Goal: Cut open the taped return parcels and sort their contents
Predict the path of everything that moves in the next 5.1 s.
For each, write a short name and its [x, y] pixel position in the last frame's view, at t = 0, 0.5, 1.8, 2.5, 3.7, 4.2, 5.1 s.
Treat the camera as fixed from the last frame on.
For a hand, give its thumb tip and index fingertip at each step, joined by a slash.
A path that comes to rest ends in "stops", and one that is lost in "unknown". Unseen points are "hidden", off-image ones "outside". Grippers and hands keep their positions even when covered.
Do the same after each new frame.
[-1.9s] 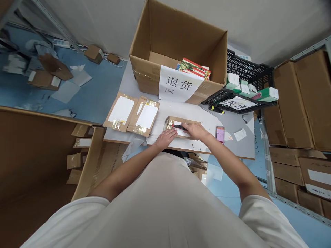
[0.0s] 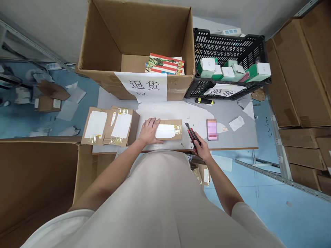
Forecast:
red and black utility knife: [193, 135] [190, 135] [175, 128] [179, 140] [188, 129] [185, 129] [183, 136]
left hand: [163, 142]/[160, 120] [163, 141]/[160, 120] [155, 137]/[153, 128] [157, 117]/[153, 109] [164, 138]/[161, 117] stops
right hand: [193, 140]/[194, 132] [192, 140]/[191, 132] [175, 130]/[174, 128] [182, 139]/[182, 139] [189, 134]/[191, 127] [188, 135]/[189, 126] [189, 142]/[187, 132]

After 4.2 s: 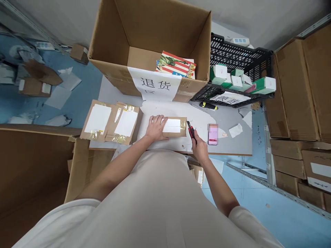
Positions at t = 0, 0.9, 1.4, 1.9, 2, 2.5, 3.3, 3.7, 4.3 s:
red and black utility knife: [192, 133] [190, 140] [199, 142] [192, 135] [194, 137] [191, 147] stops
left hand: [168, 139]/[168, 118] [169, 137]/[168, 118] [169, 138]/[167, 118] [167, 145]/[168, 133] [166, 145]/[167, 134] [165, 145]/[167, 133] [153, 137]/[156, 120] [148, 135]/[157, 124] [158, 142]/[153, 127]
right hand: [194, 139]/[195, 130] [194, 147]/[193, 136] [201, 150]/[204, 139] [192, 141]/[195, 135] [193, 136]/[197, 129] [175, 123]/[171, 118] [176, 137]/[173, 132] [178, 144]/[175, 142] [188, 137]/[187, 137]

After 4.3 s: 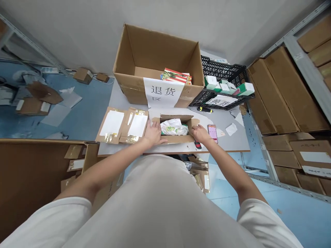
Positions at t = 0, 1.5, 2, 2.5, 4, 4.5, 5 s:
small taped cardboard parcel: [175, 129] [178, 132] [177, 132] [178, 131] [175, 117] stops
green and white product box: hidden hidden hidden [172, 127] [184, 137] [173, 148] [168, 138]
left hand: [168, 139]/[162, 127] [166, 146]/[165, 134] [165, 144]/[165, 129] [161, 130]/[160, 127] [178, 152]/[173, 126] [168, 137]/[161, 120] [160, 136]/[166, 138]

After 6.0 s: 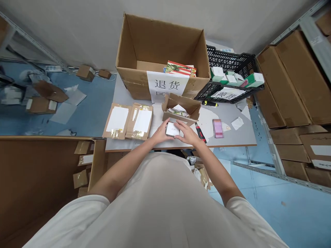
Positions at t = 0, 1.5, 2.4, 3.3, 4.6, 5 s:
green and white product box: [173, 130] [174, 130] [173, 130] [168, 134] hidden [168, 123]
pale blue thermos bottle: hidden [174, 130] [173, 130] [186, 116] [181, 116] [185, 116]
left hand: [175, 140]/[170, 118] [168, 133]/[172, 121] [176, 138]/[173, 124] [182, 144]/[174, 122] [163, 123]/[179, 127] [167, 128]/[177, 126]
right hand: [175, 136]/[173, 123] [178, 135]/[177, 135] [177, 133]/[172, 130] [207, 97]/[197, 90] [203, 102]/[199, 95] [205, 102]/[200, 95]

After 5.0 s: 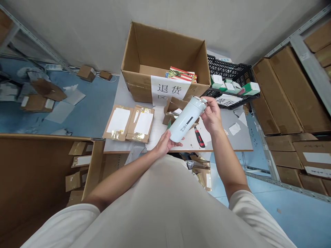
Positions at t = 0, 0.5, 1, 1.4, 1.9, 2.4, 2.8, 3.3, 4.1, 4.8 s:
green and white product box: [170, 126] [171, 127] [172, 128] [172, 130] [173, 133] [173, 135] [174, 134] [172, 133] [173, 135] [186, 133]
pale blue thermos bottle: [187, 120] [189, 119] [190, 120] [191, 122] [176, 132] [174, 134] hidden hidden hidden hidden
left hand: [170, 130]/[178, 129] [169, 129]/[177, 126] [178, 136]/[169, 115] [178, 138]/[173, 122] [176, 140]/[171, 124] [173, 141]/[169, 132] [173, 142]/[171, 133] [173, 142]/[168, 130] [172, 143]/[171, 129] [171, 136]/[172, 122]
right hand: [207, 107]/[202, 101] [210, 107]/[210, 102] [207, 119]/[210, 115] [203, 122]/[208, 119] [174, 137]/[176, 134] [172, 138]/[174, 135] [181, 135]/[180, 129] [176, 138]/[172, 131] [172, 143]/[170, 134] [186, 144]/[185, 131]

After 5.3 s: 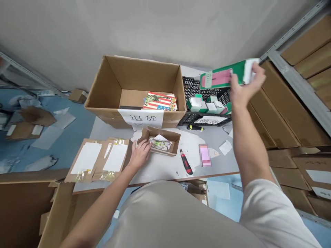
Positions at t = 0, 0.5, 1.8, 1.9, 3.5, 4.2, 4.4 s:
small taped cardboard parcel: [161, 143] [158, 145] [159, 155] [159, 156] [207, 239] hidden hidden
green and white product box: [228, 75] [192, 98] [193, 95] stops
left hand: [150, 151]/[154, 146] [148, 158]/[154, 157] [146, 171]/[141, 159] [145, 173]/[141, 159] [190, 224]/[200, 213] [113, 189]/[111, 182] [108, 181]/[106, 176]
right hand: [235, 77]/[251, 67] [186, 96]/[192, 94] [172, 171]/[176, 160] [171, 173]/[176, 161] outside [154, 165]/[156, 157] [126, 149]/[129, 139]

